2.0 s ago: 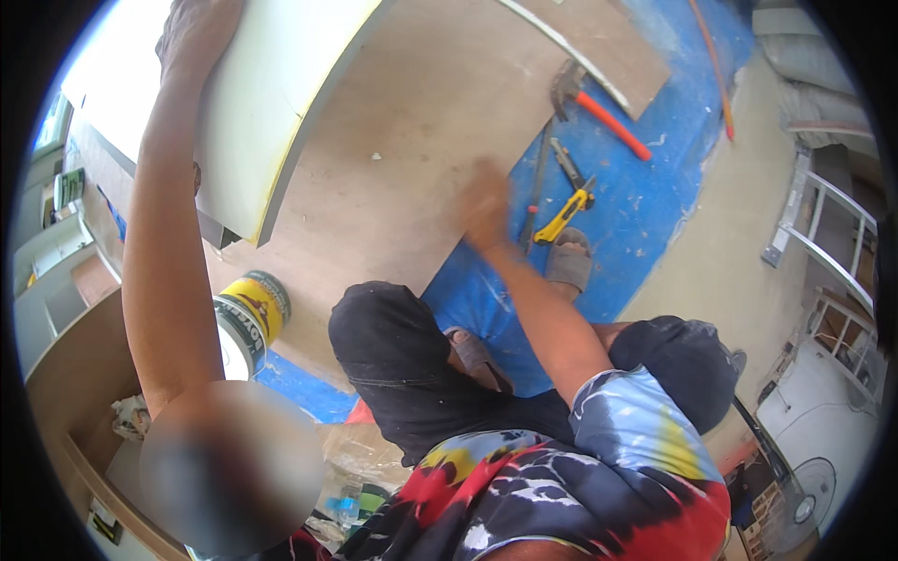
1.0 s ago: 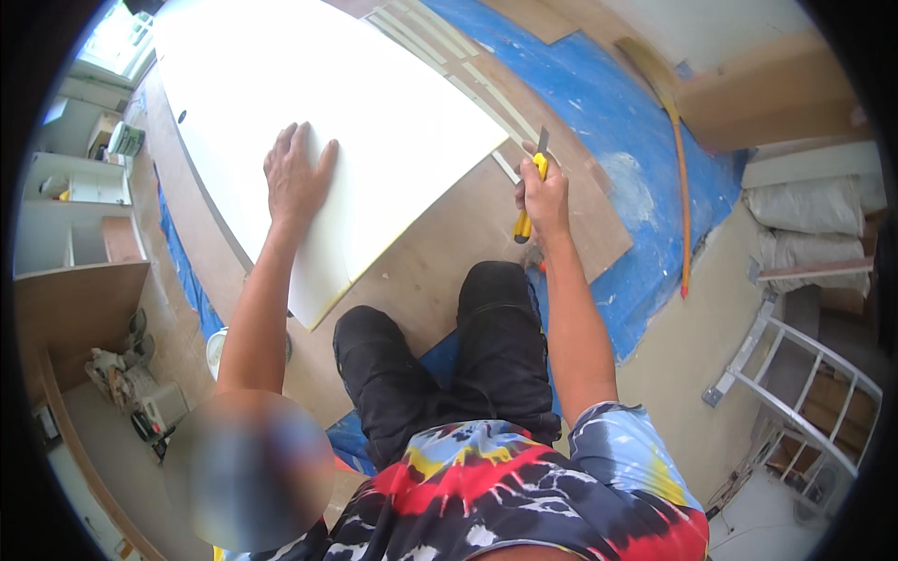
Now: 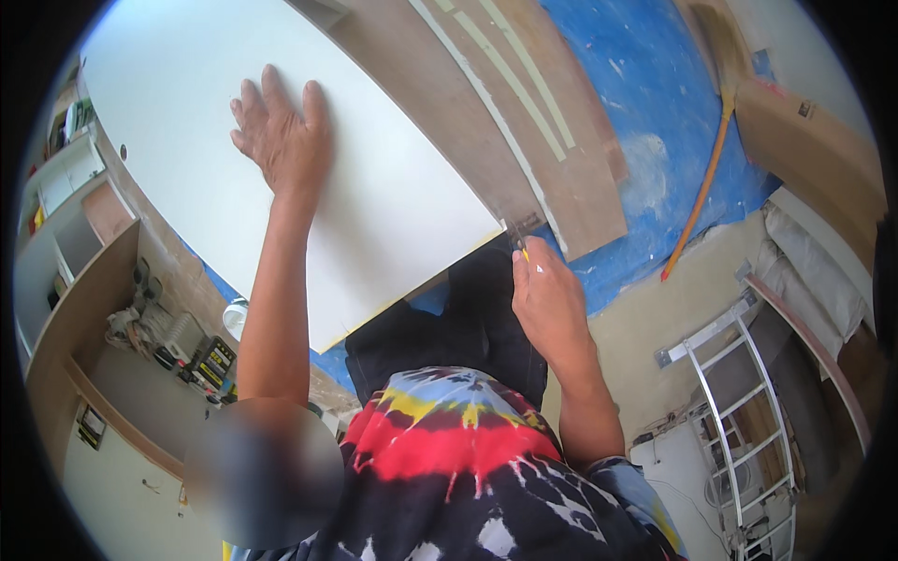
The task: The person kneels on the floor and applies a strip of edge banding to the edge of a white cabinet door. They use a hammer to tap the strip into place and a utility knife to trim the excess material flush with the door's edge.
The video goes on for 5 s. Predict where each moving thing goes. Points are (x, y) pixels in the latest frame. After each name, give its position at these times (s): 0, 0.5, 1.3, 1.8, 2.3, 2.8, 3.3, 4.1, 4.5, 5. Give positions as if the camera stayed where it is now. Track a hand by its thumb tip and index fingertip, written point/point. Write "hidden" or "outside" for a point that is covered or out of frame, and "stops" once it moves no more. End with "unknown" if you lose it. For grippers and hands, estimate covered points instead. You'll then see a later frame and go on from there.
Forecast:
yellow utility knife: (526, 257) (515, 255) (510, 249) (507, 241) (511, 255) (514, 258) (519, 263) (516, 263) (512, 260) (532, 219)
right hand: (519, 255)/(528, 253) (511, 258)/(523, 268) (505, 253)/(519, 257) (501, 244)/(513, 249) (503, 255)/(517, 258) (508, 261)/(523, 265) (508, 258)/(523, 262) (505, 259)/(519, 260) (503, 255)/(517, 255) (508, 209)/(515, 214)

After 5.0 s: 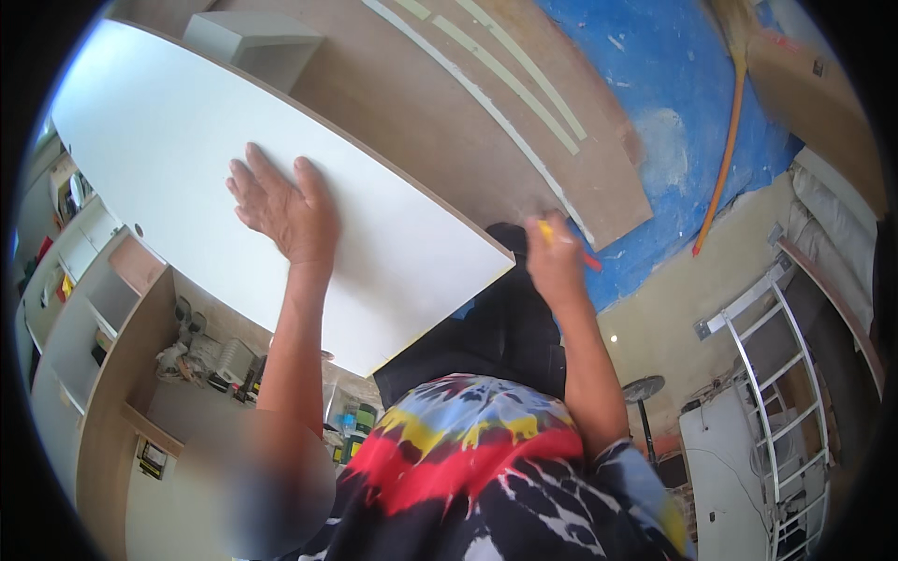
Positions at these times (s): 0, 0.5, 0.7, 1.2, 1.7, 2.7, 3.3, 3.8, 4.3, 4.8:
yellow utility knife: (547, 234) (542, 281) (535, 282) (542, 279) (540, 290) (581, 268) stops
metal file with red and black handle: hidden hidden hidden hidden hidden hidden hidden hidden (581, 269) (545, 283)
right hand: (520, 231)/(528, 233) (519, 267)/(513, 255) (521, 270)/(517, 253) (530, 247)/(523, 246) (540, 236)/(530, 254) (532, 258)/(541, 251) (509, 279)/(510, 265) (504, 267)/(509, 257) (578, 276)/(574, 264) (553, 299)/(538, 289)

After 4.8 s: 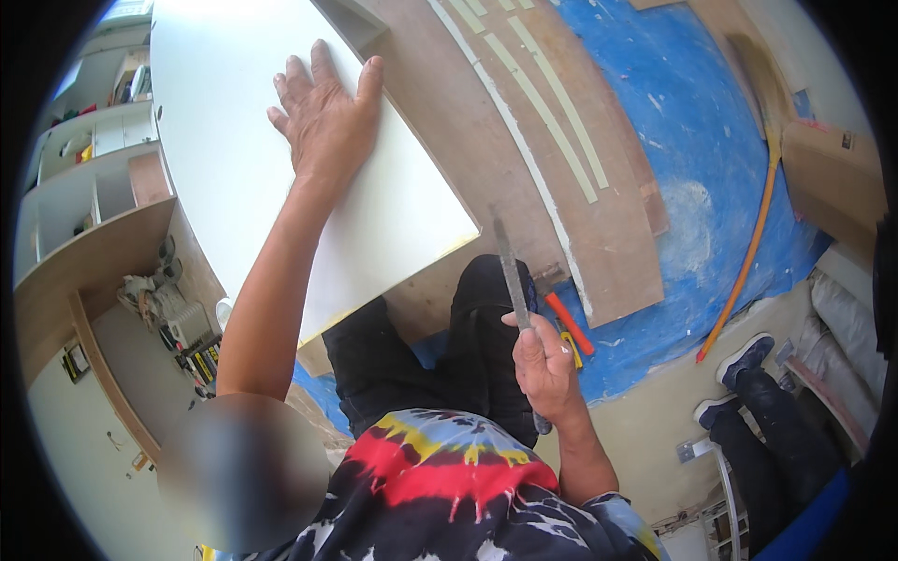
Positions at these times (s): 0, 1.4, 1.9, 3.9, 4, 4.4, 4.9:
metal file with red and black handle: (521, 316) (516, 303) (505, 283) (487, 255) (489, 248) (486, 233) (522, 300)
left hand: (377, 66)/(315, 46) (347, 95)/(345, 63) unknown
right hand: (525, 334)/(511, 324) (506, 306)/(498, 313) (500, 283)/(512, 306) (499, 286)/(513, 306) (499, 280)/(512, 299) (488, 256)/(505, 277) (502, 292)/(514, 310)

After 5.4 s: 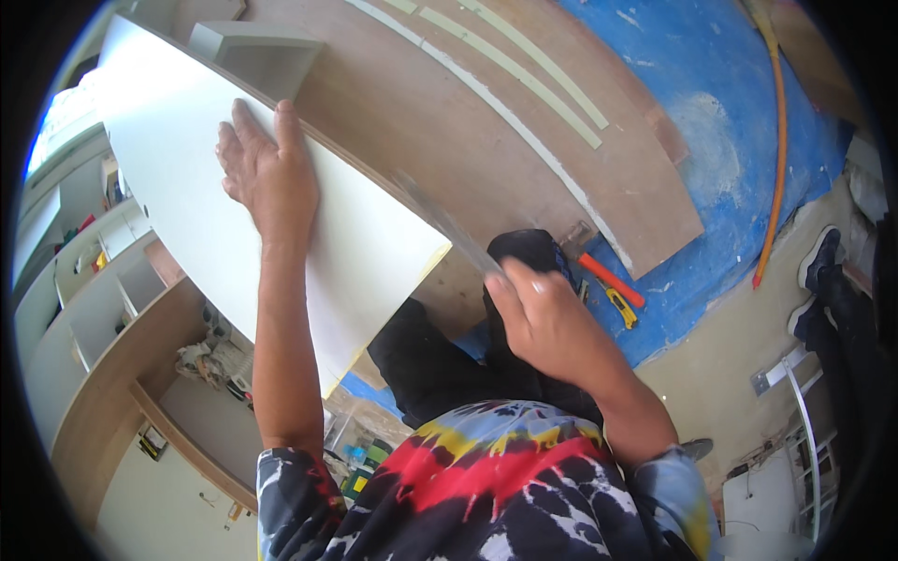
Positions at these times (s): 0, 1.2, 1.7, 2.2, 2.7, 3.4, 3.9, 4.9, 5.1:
yellow utility knife: (619, 303) (619, 303) (619, 303) (619, 303) (609, 298) (613, 317) (639, 301) (473, 252) (495, 255)
metal file with red and black handle: (488, 266) (606, 341) (593, 331) (590, 339) (588, 349) stops
right hand: (487, 277)/(510, 291) (599, 341)/(603, 340) (591, 332)/(596, 328) (565, 292)/(582, 285) (606, 294)/(613, 292) (603, 313)/(615, 309) (639, 258)/(635, 254) (499, 176)/(518, 175) (498, 164)/(514, 162)

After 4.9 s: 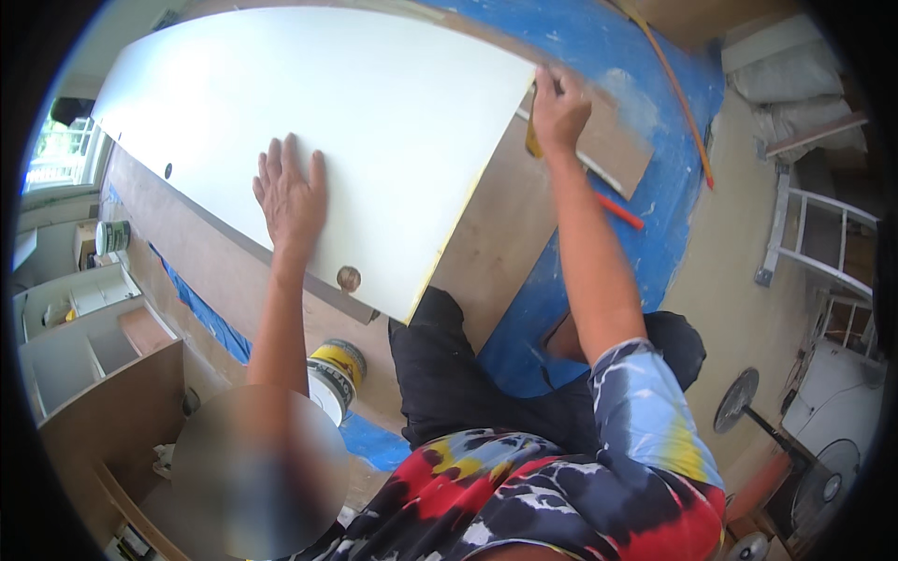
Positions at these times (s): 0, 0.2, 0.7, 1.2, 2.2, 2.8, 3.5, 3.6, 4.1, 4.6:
yellow utility knife: (535, 119) (550, 117) (547, 124) (544, 131) (535, 205) (531, 133) (505, 219) (500, 234) (471, 322) hidden
right hand: (538, 70)/(544, 77) (539, 57)/(543, 63) (458, 217)/(458, 212) (536, 57)/(543, 63) (535, 155)/(538, 160) (536, 53)/(539, 63) (533, 56)/(538, 65) (538, 45)/(542, 55) (421, 292)/(417, 289) (537, 46)/(540, 54)

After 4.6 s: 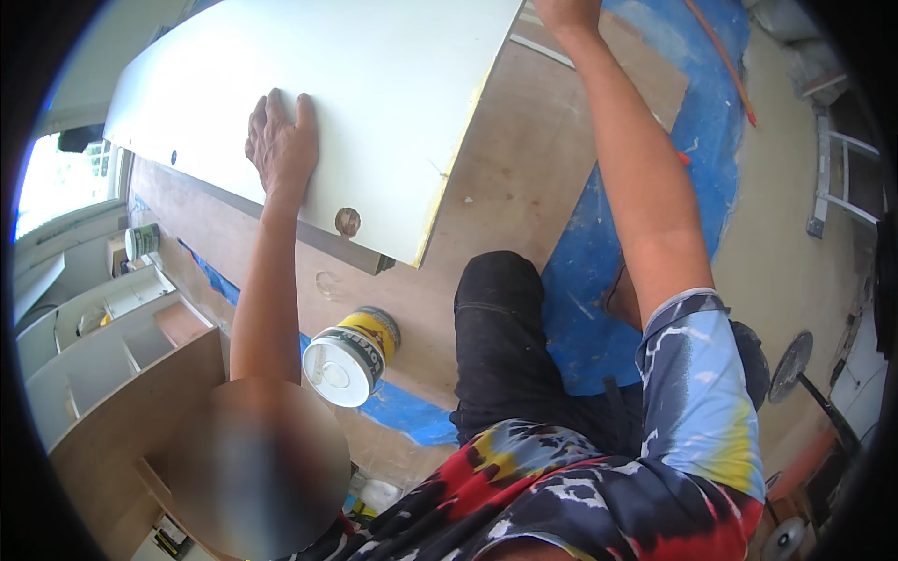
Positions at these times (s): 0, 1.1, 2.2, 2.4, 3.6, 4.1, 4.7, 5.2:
yellow utility knife: hidden (541, 1) (568, 38) (565, 51) (548, 187) (551, 98) outside hidden
right hand: outside outside outside outside (480, 127)/(472, 130) (535, 49)/(544, 52) outside (406, 310)/(411, 301)

